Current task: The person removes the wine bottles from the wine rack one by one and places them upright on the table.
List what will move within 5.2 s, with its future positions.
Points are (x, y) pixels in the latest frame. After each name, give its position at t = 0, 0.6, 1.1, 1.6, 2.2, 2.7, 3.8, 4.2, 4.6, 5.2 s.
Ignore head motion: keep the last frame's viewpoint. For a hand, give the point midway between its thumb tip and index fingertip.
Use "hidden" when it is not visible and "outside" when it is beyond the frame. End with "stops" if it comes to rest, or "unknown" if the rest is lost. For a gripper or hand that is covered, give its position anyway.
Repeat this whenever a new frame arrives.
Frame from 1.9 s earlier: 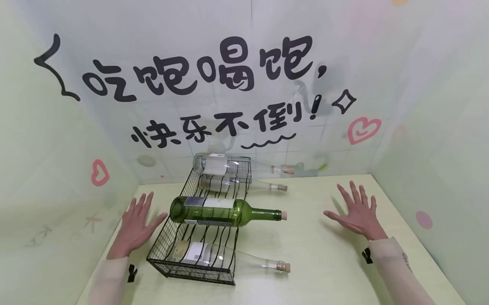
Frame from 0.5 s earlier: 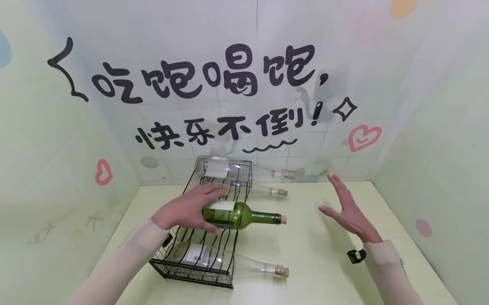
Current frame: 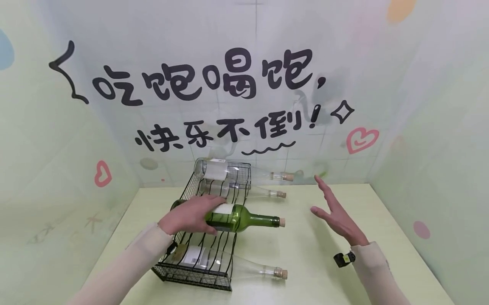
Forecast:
green wine bottle: (226, 217) (229, 201) (240, 184) (254, 189) (271, 198) (281, 195) (348, 172) (359, 176) (367, 183) (368, 192)
left hand: (216, 216) (218, 203) (231, 193) (251, 194) (271, 205) (271, 202) (212, 244) (206, 267) (202, 274) (202, 273)
right hand: (306, 192) (305, 178) (298, 165) (273, 156) (251, 181) (264, 181) (334, 154) (348, 157) (356, 160) (359, 169)

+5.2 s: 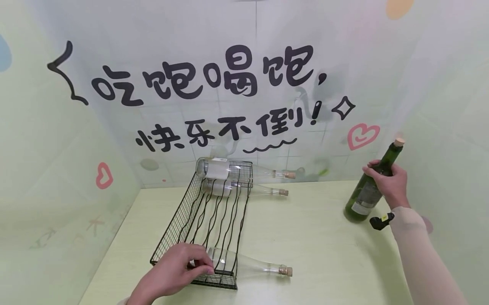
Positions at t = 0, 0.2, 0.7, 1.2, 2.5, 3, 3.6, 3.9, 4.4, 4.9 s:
clear corked glass bottle: (235, 170) (235, 170) (235, 170) (235, 170) (235, 170) (236, 170) (236, 170) (237, 169) (237, 160) (241, 144)
left hand: (207, 272) (207, 272) (207, 271) (209, 266) (224, 163) (230, 168) (232, 170) (232, 169) (231, 161) (227, 149)

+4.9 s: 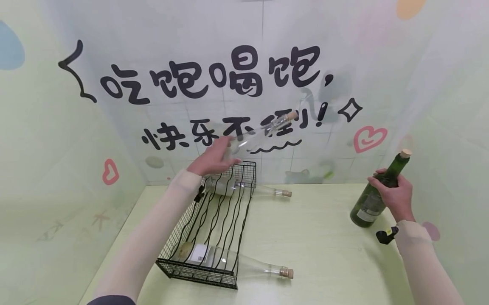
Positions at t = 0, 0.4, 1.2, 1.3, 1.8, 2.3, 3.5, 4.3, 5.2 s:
clear corked glass bottle: (244, 145) (236, 140) (237, 146) (238, 149) (242, 163) (256, 185) (296, 214) (300, 218) (332, 179)
left hand: (231, 149) (228, 143) (232, 154) (234, 157) (237, 174) (252, 193) (287, 218) (291, 218) (247, 234)
right hand: (366, 174) (366, 174) (369, 171) (371, 170) (394, 163) (395, 156) (285, 186) (284, 199) (316, 163)

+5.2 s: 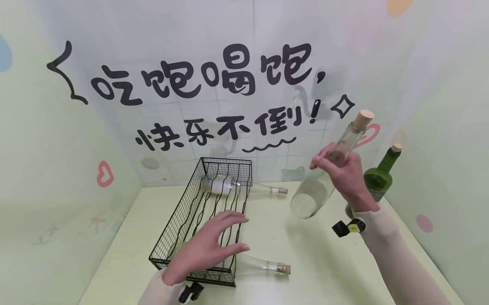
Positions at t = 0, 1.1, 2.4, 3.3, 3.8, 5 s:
clear corked glass bottle: (325, 175) (340, 160) (341, 169) stops
left hand: (243, 232) (216, 272) (216, 272) (248, 241) (276, 257) (261, 269)
right hand: (309, 160) (326, 137) (331, 150) stops

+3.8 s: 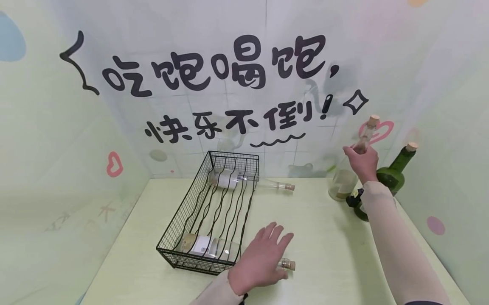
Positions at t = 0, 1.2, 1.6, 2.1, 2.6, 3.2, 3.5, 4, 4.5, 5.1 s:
clear corked glass bottle: (228, 251) (231, 251) (243, 253) (263, 251) (284, 247) (292, 241) (280, 237) (271, 216) (261, 200) (263, 201)
left hand: (282, 254) (266, 265) (279, 268) (301, 267) (323, 260) (332, 246) (324, 232) (286, 186) (266, 160) (260, 156)
right hand: (340, 149) (340, 148) (340, 148) (340, 148) (340, 149) (339, 149) (339, 149) (339, 147) (350, 139) (324, 164)

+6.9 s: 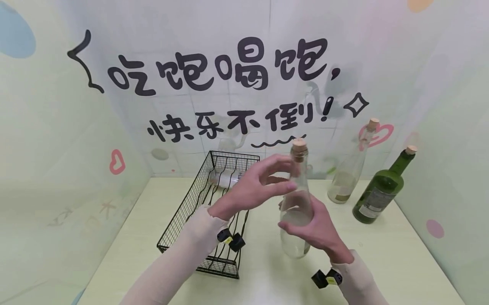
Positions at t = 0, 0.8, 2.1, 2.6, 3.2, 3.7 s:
clear corked glass bottle: (296, 210) (366, 198) (420, 221) stops
left hand: (291, 175) (249, 220) (225, 263) (226, 263) (225, 263) (239, 225)
right hand: (276, 211) (340, 199) (400, 211) stops

